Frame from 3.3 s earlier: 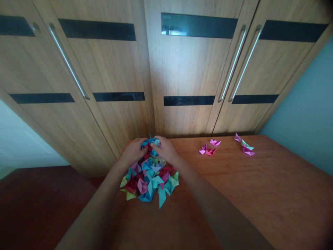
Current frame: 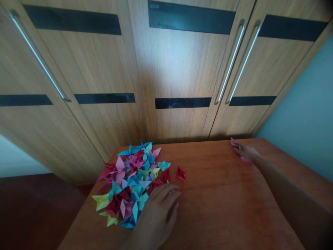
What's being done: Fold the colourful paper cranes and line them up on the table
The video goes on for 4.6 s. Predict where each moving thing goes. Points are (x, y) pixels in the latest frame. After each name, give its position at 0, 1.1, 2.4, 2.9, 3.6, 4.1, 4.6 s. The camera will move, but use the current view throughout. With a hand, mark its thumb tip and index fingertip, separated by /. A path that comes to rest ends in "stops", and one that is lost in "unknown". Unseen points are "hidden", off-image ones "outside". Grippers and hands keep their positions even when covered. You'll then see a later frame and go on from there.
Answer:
bunch of pink and green paper cranes: (238, 149) (167, 171) hidden hidden hidden hidden hidden
left hand: (173, 204)/(183, 194) (169, 204)/(179, 195) (187, 232)/(191, 234) (184, 227)/(189, 228) outside stops
right hand: (235, 149)/(234, 142) (174, 181)/(173, 170) (176, 173)/(173, 169) (176, 186)/(170, 181) (189, 178)/(185, 178) stops

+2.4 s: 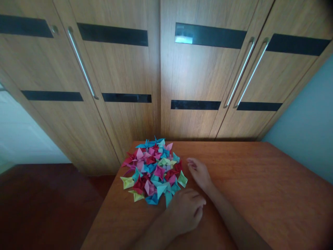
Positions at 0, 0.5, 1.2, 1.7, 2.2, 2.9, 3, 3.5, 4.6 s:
left hand: (200, 208)/(204, 210) (197, 205)/(201, 206) (212, 223)/(218, 225) stops
right hand: (189, 164)/(186, 160) (189, 174)/(184, 170) (199, 169)/(196, 169) stops

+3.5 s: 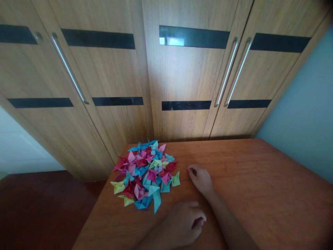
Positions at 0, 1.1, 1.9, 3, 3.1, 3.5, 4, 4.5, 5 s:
light green paper crane: (176, 180) (176, 180) (176, 180) (176, 180) (176, 180) (177, 179) (182, 182) stops
left hand: (200, 222)/(207, 225) (200, 222)/(207, 226) (200, 221)/(208, 225) (187, 198)/(194, 196) (179, 189)/(185, 184) (174, 188)/(176, 189) (179, 193)/(181, 194) (183, 193)/(184, 189) (182, 190)/(184, 192)
right hand: (191, 170)/(187, 171) (191, 170)/(187, 170) (191, 170)/(187, 171) (190, 163)/(189, 164) (190, 162)/(189, 163) (191, 163)/(189, 163) stops

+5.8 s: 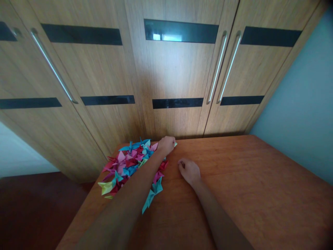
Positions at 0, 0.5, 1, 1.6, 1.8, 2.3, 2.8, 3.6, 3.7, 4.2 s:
light blue paper crane: hidden hidden hidden hidden hidden hidden hidden (151, 176) (152, 172) (166, 166)
left hand: (173, 144)/(175, 145) (173, 144)/(174, 144) (173, 145)/(174, 145) (173, 144)/(174, 145) (172, 143)/(173, 144) (172, 145)/(172, 143) (154, 174)/(156, 170) (146, 177)/(146, 174) (148, 171)/(148, 170) (162, 166)/(163, 167)
right hand: (181, 164)/(179, 165) (181, 164)/(179, 164) (181, 164)/(179, 164) (181, 163)/(179, 164) (181, 164)/(179, 164) (181, 164)/(179, 164) (181, 165)/(178, 165) (173, 165)/(171, 165) (169, 167)/(167, 165) (171, 165)/(170, 165)

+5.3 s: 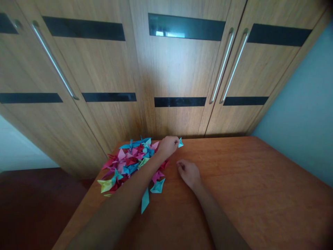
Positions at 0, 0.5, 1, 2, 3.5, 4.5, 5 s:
blue paper crane: (135, 201) (135, 201) (135, 201) (135, 201) (135, 201) (170, 166) (170, 166)
left hand: (177, 143)/(179, 144) (180, 141)/(181, 143) (180, 141)/(181, 143) (169, 146)/(170, 145) (124, 205)/(128, 201) (165, 169)/(167, 165) (164, 168)/(167, 163)
right hand: (181, 165)/(177, 163) (181, 166)/(176, 165) (180, 165)/(176, 165) (180, 166)/(176, 166) (175, 172)/(171, 171) (176, 163)/(176, 165) (177, 161)/(175, 163)

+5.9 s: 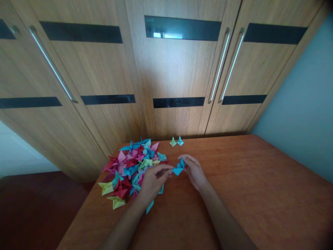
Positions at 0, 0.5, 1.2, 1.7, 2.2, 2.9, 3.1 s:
blue paper crane: (179, 167) (188, 143) (191, 142) (188, 137) hidden hidden hidden
left hand: (172, 172)/(173, 169) (183, 146)/(186, 146) (188, 142)/(189, 143) stops
right hand: (184, 157)/(180, 159) (177, 168)/(173, 168) (177, 169)/(175, 170) stops

